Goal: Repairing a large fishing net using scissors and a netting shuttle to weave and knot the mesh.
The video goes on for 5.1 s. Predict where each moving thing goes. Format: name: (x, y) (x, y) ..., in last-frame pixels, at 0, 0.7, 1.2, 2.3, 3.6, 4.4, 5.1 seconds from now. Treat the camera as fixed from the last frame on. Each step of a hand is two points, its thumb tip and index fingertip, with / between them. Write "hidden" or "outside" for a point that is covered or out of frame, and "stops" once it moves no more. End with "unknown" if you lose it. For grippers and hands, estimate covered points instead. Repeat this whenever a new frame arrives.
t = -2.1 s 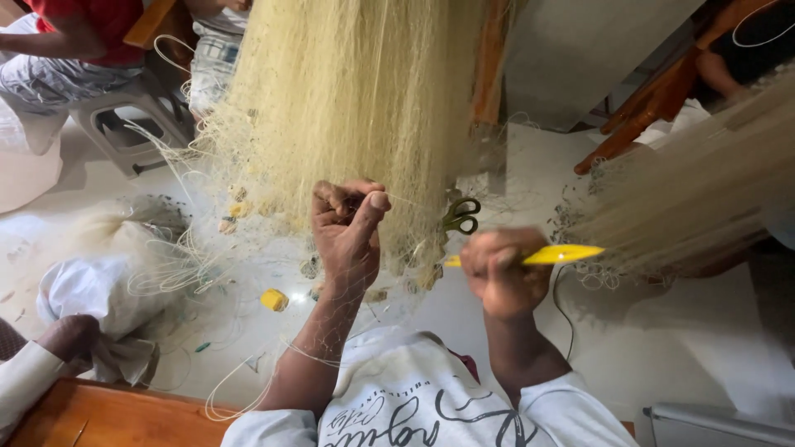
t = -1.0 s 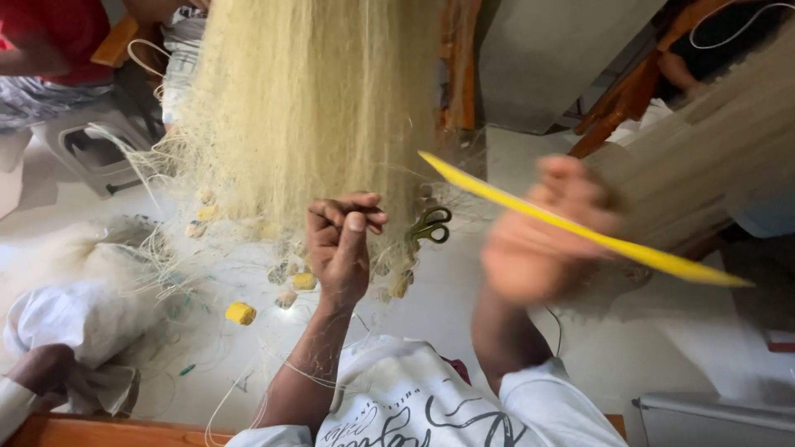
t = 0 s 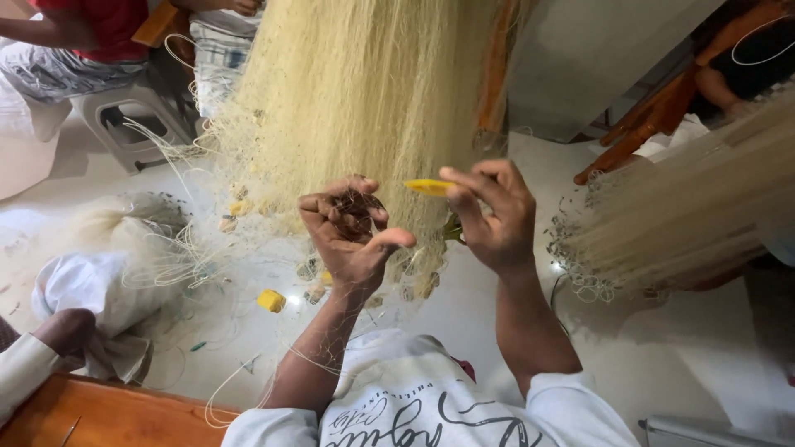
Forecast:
yellow netting shuttle: (437, 187) (617, 282) (463, 300) (452, 328) (418, 151) (669, 203) (462, 341)
left hand: (408, 236)/(339, 208) (371, 206)/(345, 213) (353, 215)/(338, 219) (374, 202)/(329, 209) (351, 171)/(312, 179) (387, 198)/(334, 197) (383, 194)/(334, 201)
right hand: (451, 195)/(448, 173) (663, 319)/(585, 282) (433, 290)/(422, 277) (415, 326)/(400, 315) (421, 143)/(424, 139) (595, 227)/(596, 224) (424, 332)/(412, 335)

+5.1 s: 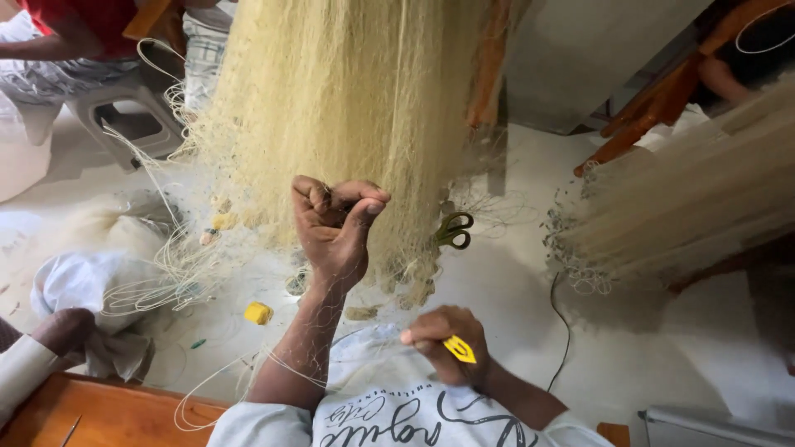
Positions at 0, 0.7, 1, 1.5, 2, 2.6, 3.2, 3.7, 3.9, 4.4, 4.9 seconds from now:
yellow netting shuttle: (457, 348) (514, 182) (445, 142) (407, 183) (436, 199) (464, 142) (385, 221) (702, 188) (550, 125) (451, 234) (340, 221)
pale yellow fishing net: (342, 137) (326, 152) (330, 155) (326, 154) (328, 157) (334, 155) (343, 147) (346, 150) (347, 151) (345, 146) (339, 139)
left hand: (375, 200)/(324, 208) (281, 220)/(306, 214) (284, 236)/(309, 224) (273, 229)/(305, 224) (320, 227)/(317, 213) (327, 228)/(320, 218) (305, 219)/(315, 210) (274, 200)/(273, 202) (256, 195)/(257, 194) (287, 203)/(271, 189) (341, 203)/(270, 210)
right hand: (419, 339)/(406, 342) (543, 202)/(493, 129) (449, 124)/(454, 98) (408, 173)/(417, 157) (437, 210)/(436, 154) (459, 143)/(473, 97) (392, 244)/(372, 181) outside/(762, 151) (520, 165)/(521, 142) (424, 260)/(407, 258) (363, 256)/(321, 249)

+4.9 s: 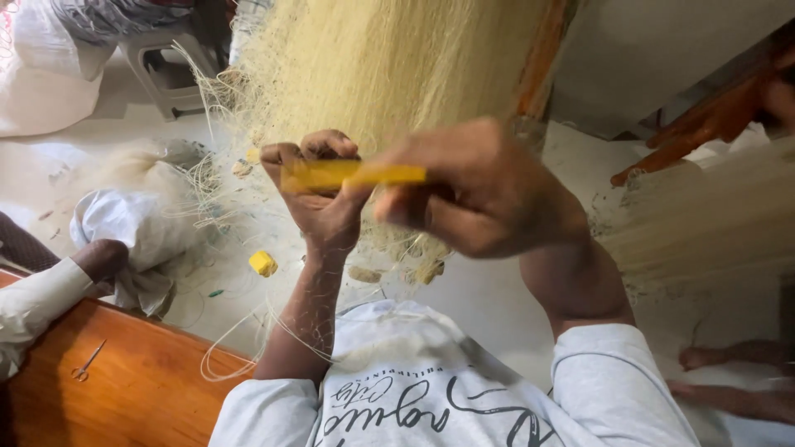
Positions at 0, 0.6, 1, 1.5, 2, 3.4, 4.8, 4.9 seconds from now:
yellow netting shuttle: (373, 175) (660, 118) (419, 137) (417, 118) (614, 94) (542, 336) (628, 62) (630, 65)
pale yellow fishing net: (379, 99) (369, 96) (368, 92) (358, 90) (340, 101) (375, 125) (381, 114) (373, 114)
left hand: (372, 167)/(300, 165) (329, 139)/(308, 166) (333, 146)/(309, 168) (354, 148)/(336, 168) (331, 166)/(331, 168) (381, 203)/(374, 198) (464, 192)/(436, 190) (461, 196)/(433, 194)
right hand: (392, 214)/(349, 203) (727, 117)/(702, 69) (422, 139)/(425, 94) (388, 164)/(395, 83) (549, 130)/(536, 98) (520, 272)/(494, 258) (562, 54)/(526, 34) (561, 59)/(524, 40)

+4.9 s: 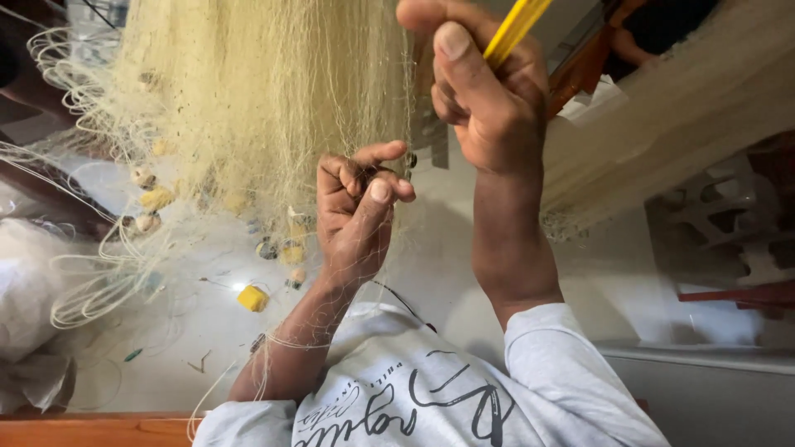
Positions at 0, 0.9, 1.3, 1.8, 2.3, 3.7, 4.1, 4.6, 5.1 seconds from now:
yellow netting shuttle: (512, 32) (458, 266) (455, 166) (479, 174) (482, 247) (454, 154) (436, 141) (526, 131) (706, 229)
pale yellow fishing net: (263, 118) (274, 121) (288, 120) (293, 115) (272, 96) (264, 101) stops
left hand: (381, 188)/(352, 192) (359, 233)/(317, 203) (383, 219)/(331, 195) (384, 185)/(371, 182) (395, 184)/(381, 180) (385, 188)/(343, 185) (396, 202)/(352, 194) (401, 197)/(363, 195) (407, 196)/(356, 192)
right hand: (449, 33)/(407, 17) (496, 271)/(413, 228) (468, 169)/(459, 148) (488, 171)/(477, 161) (471, 203)/(474, 182) (480, 166)/(451, 145) (454, 148)/(440, 143) (486, 135)/(505, 108) (772, 264)/(776, 230)

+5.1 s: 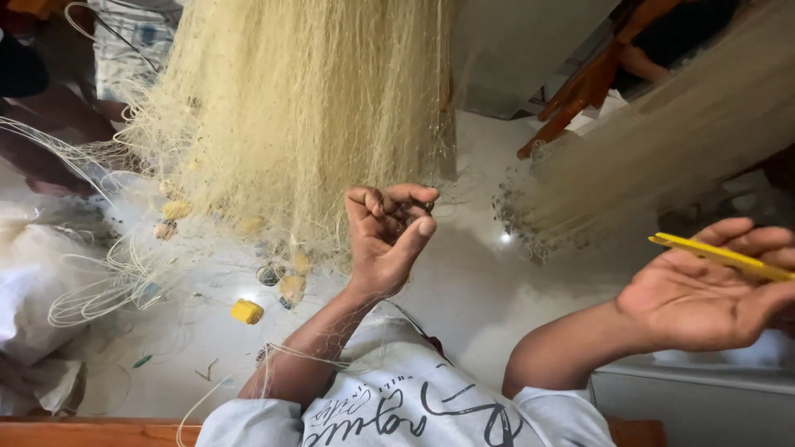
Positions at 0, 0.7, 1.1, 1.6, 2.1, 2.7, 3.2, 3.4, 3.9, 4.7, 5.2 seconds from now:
yellow netting shuttle: (727, 257) (502, 215) (442, 164) (431, 169) (660, 227) (487, 251) (442, 283) (428, 288) (444, 279) (452, 141) (384, 172)
pale yellow fishing net: (292, 130) (300, 117) (299, 112) (296, 109) (295, 112) (300, 113) (315, 108) (314, 108) (308, 101) stops
left hand: (428, 220)/(378, 216) (432, 210)/(362, 194) (433, 210)/(354, 196) (398, 190)/(346, 196) (397, 198)/(360, 199) (362, 197)/(370, 189) (372, 202)/(352, 197) (376, 197)/(347, 197) (369, 187)/(340, 194) (343, 157)/(330, 184) (379, 170)/(365, 178)
right hand: outside (517, 230)/(493, 213) (442, 168)/(441, 153) (432, 171)/(427, 162) (691, 255)/(700, 215) (464, 247)/(455, 242) (412, 275)/(402, 270) (401, 285)/(389, 282) (405, 279)/(395, 280) (440, 157)/(432, 131) (375, 202)/(384, 141)

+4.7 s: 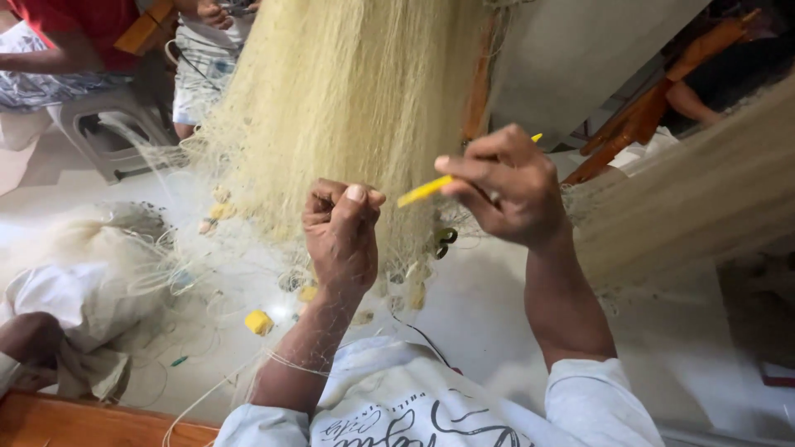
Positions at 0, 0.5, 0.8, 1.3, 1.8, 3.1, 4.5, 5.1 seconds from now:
yellow netting shuttle: (460, 176) (389, 202) (675, 309) (453, 319) (487, 214) (418, 291) (455, 152) (645, 230)
pale yellow fishing net: (335, 137) (335, 136) (332, 144) (322, 147) (327, 143) (326, 153) (320, 155) (325, 166)
left hand: (359, 186)/(346, 209) (392, 199)/(379, 206) (375, 214)/(361, 219) (381, 210)/(352, 213) (335, 211)/(330, 212) (352, 218)/(346, 217) (343, 199)/(331, 211) (366, 206)/(357, 205)
right hand: (447, 191)/(442, 166) (380, 229)/(390, 174) (726, 351)/(701, 303) (422, 312)/(411, 304) (500, 235)/(466, 173) (402, 261)/(393, 274) (435, 159)/(410, 161) (608, 273)/(603, 222)

